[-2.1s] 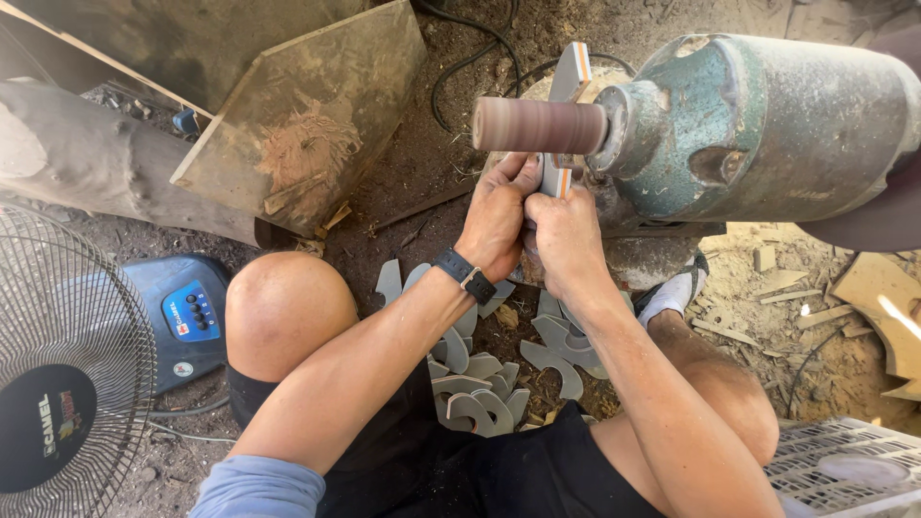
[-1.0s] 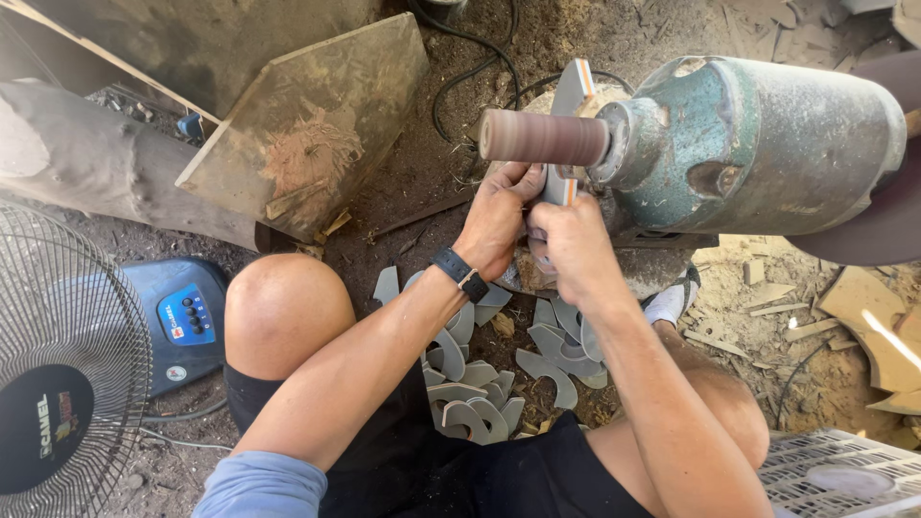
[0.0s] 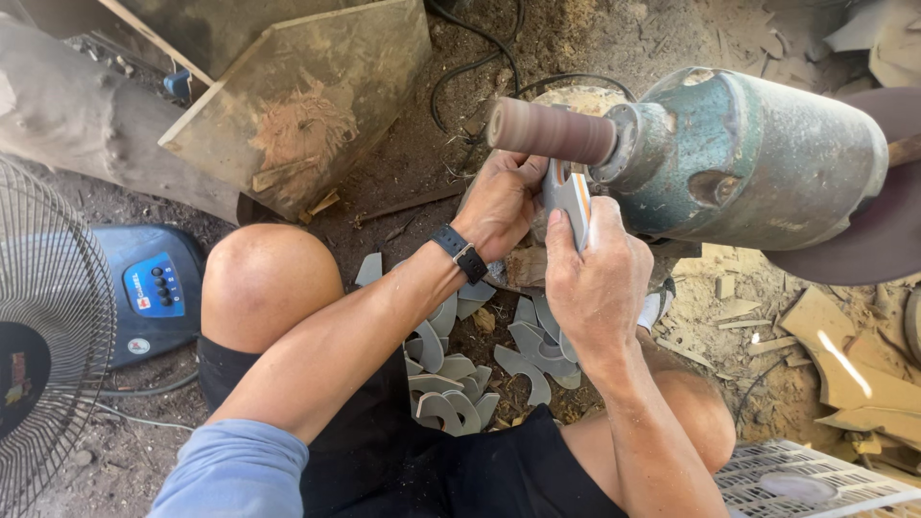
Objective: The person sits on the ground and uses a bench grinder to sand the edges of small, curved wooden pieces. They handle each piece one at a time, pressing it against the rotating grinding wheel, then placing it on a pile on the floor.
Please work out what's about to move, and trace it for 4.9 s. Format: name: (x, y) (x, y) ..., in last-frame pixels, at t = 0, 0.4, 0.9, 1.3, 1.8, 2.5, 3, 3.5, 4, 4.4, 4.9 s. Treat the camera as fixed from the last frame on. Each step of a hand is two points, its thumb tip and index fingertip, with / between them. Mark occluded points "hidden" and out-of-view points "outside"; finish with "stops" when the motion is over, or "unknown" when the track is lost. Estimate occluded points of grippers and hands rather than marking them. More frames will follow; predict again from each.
curved gray piece with orange-striped edge: (567, 190) (556, 202) (557, 208) (571, 186) (565, 185) (519, 235) (535, 216) (574, 194) (573, 176) (573, 166) (574, 165)
left hand: (544, 155)/(558, 149) (540, 169)/(554, 150) (536, 187)/(552, 180) (552, 167)/(562, 161) (550, 166)/(562, 159) (518, 199)/(530, 193) (496, 202)/(496, 194) (523, 144)/(535, 120) (545, 149)/(547, 143) (550, 142)/(547, 143) (551, 144)/(549, 142)
right hand: (557, 214)/(574, 222) (553, 225)/(571, 235) (556, 228)/(576, 242) (562, 215)/(580, 221) (557, 218)/(575, 226) (556, 247)/(559, 268) (572, 243)/(571, 226) (553, 212)/(544, 215) (536, 198)/(531, 210) stops

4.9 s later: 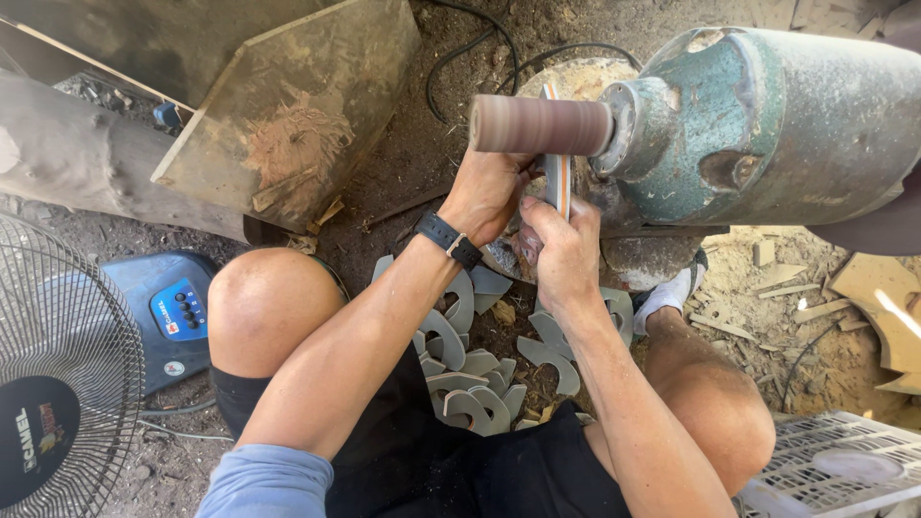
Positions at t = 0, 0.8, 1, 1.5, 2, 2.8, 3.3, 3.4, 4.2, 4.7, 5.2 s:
curved gray piece with orange-striped edge: (557, 170) (563, 332) (613, 322) (637, 308) (637, 305) hidden hidden hidden hidden hidden hidden
curved gray piece with orange-striped edge: (460, 299) (460, 299) (460, 299) (460, 294) (486, 262) (474, 217) (528, 132) (541, 102) (575, 69) (574, 68) (562, 79)
left hand: (541, 139)/(537, 137) (499, 292)/(500, 294) (474, 304)/(473, 295) (448, 273)/(469, 253) (469, 244)/(475, 237) (471, 198)/(480, 191) (505, 137)/(520, 128) (512, 130)/(528, 128) (532, 105)/(536, 98) (535, 118)/(539, 119) (530, 131)/(548, 139)
right hand: (530, 207)/(525, 216) (573, 352)/(591, 374) (612, 334)/(629, 345) (611, 341)/(637, 316) (498, 343)/(525, 282) (500, 233)/(519, 176) (502, 190)/(505, 197) (506, 175)/(509, 183) (525, 140)/(517, 146) (527, 146)/(519, 154) (525, 168)/(524, 178)

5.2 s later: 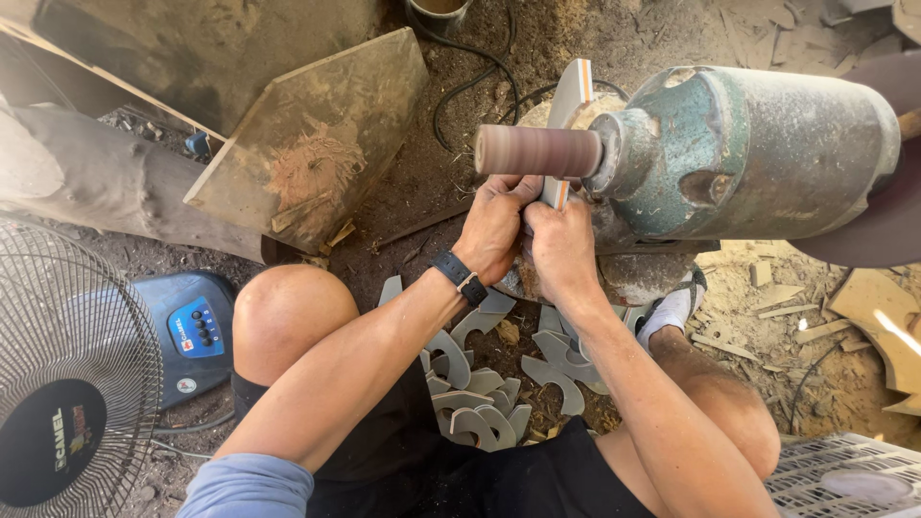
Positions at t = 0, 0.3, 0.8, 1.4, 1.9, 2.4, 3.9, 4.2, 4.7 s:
curved gray piece with orange-striped edge: (564, 129) (559, 133) (572, 125) (571, 122) (560, 152) (553, 177) (539, 226) (551, 202) (558, 178)
left hand: (535, 174)/(552, 182) (534, 178)/(553, 170) (540, 171)/(550, 170) (541, 173)/(547, 171) (537, 194)/(551, 185) (530, 158)/(539, 148) (524, 212)/(543, 206) (533, 188)/(552, 176) (543, 175)/(554, 163)
right hand: (531, 209)/(531, 218) (529, 214)/(532, 227) (537, 200)/(531, 205) (538, 199)/(536, 208) (532, 232)/(537, 242) (540, 218)/(566, 219) (536, 257)/(558, 267) (540, 231)/(559, 237) (542, 226)/(559, 229)

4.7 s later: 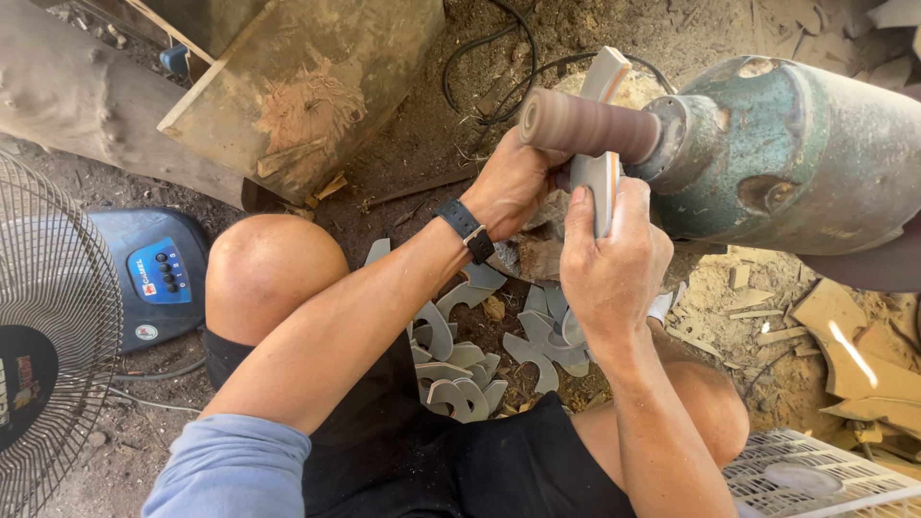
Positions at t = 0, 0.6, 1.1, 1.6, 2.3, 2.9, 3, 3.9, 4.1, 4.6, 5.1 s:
curved gray piece with orange-striped edge: (596, 144) (559, 191) (529, 227) (578, 186) (589, 156) (591, 149) (590, 152) (587, 321) (590, 315) (608, 320) hidden
curved gray piece with orange-striped edge: (437, 331) (437, 331) (437, 331) (437, 331) (437, 331) (437, 331) (437, 331) (437, 331) (423, 326) (533, 270) (530, 326)
left hand: (573, 141)/(586, 130) (542, 172)/(560, 171) (531, 202)/(531, 194) (539, 133)/(548, 105) (569, 127)/(567, 124) (570, 127)/(572, 119) (571, 130)/(573, 121) (447, 341)/(453, 337) (442, 338)/(451, 329) (480, 259)/(484, 241) (505, 246)/(508, 255)
right hand: (580, 191)/(597, 196) (565, 218)/(582, 231) (575, 238)/(573, 219) (570, 218)/(561, 214) (557, 172)/(551, 187) (558, 177)/(554, 186) (557, 180)/(554, 190) (580, 347)/(602, 344) (580, 348)/(613, 333) (510, 329)/(529, 295) (503, 269)/(495, 248)

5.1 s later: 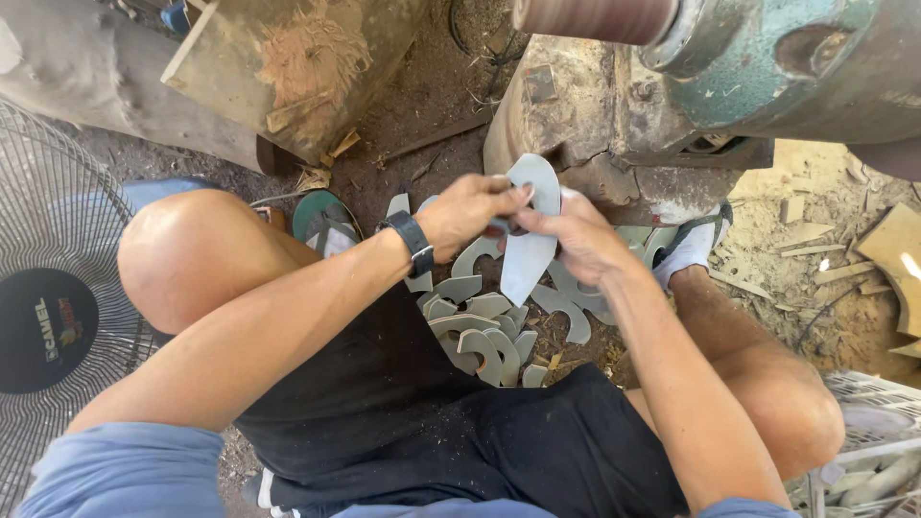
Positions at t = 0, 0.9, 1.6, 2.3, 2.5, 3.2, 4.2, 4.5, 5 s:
curved gray piece with orange-striped edge: (528, 230) (646, 8) outside outside outside outside outside outside outside
left hand: (521, 194)/(526, 206) (556, 74)/(555, 75) (578, 42)/(587, 39) (587, 26)/(586, 20) (582, 16)/(581, 14) (578, 37)/(592, 48) (579, 44)/(590, 46) (584, 33)/(583, 29) (573, 49)/(588, 36)
right hand: (519, 218)/(511, 199) (568, 131)/(565, 126) (567, 66)/(564, 68) (575, 62)/(572, 54) (573, 67)/(567, 69) (576, 70)/(568, 85) (575, 72)/(569, 87) (578, 60)/(571, 64) (568, 89)/(566, 99)

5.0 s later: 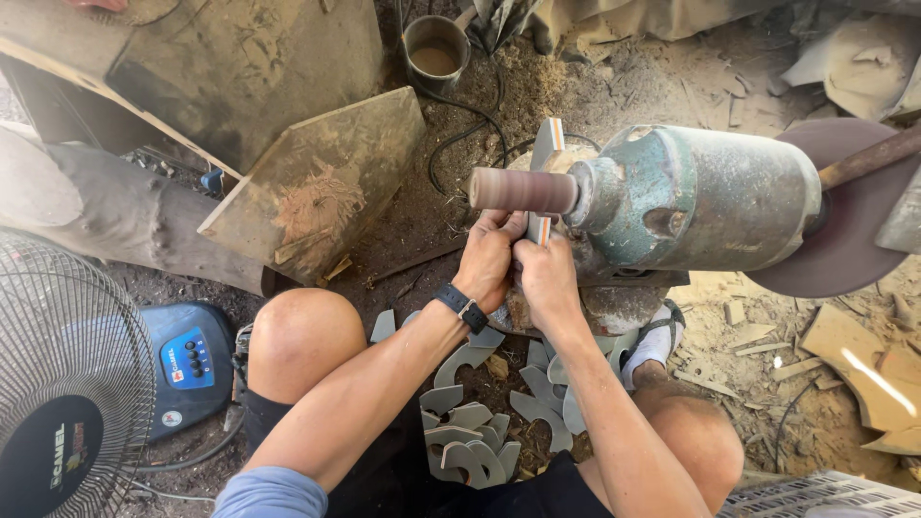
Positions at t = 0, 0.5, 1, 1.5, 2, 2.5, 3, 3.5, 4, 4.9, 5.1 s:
curved gray piece with orange-striped edge: (544, 173) (536, 218) (543, 231) (535, 250) (545, 219) (541, 226) (534, 256) (500, 302) (513, 234) (534, 217) (535, 214)
left hand: (522, 215)/(533, 205) (516, 195)/(527, 188) (526, 210)/(537, 203) (518, 227)/(531, 220) (530, 205)/(535, 189) (526, 208)/(535, 196) (519, 236)/(535, 230) (512, 284)/(513, 271) (469, 227)/(467, 209) (522, 192)/(522, 186) (520, 191)/(522, 184)
right hand: (519, 247)/(518, 255) (528, 248)/(541, 251) (534, 254)/(551, 260) (530, 265)/(548, 270) (533, 253)/(548, 256) (530, 258)/(546, 254) (528, 282)/(544, 284) (542, 291)/(544, 267) (550, 279)/(546, 258) (510, 228)/(515, 244) (512, 227)/(515, 241)

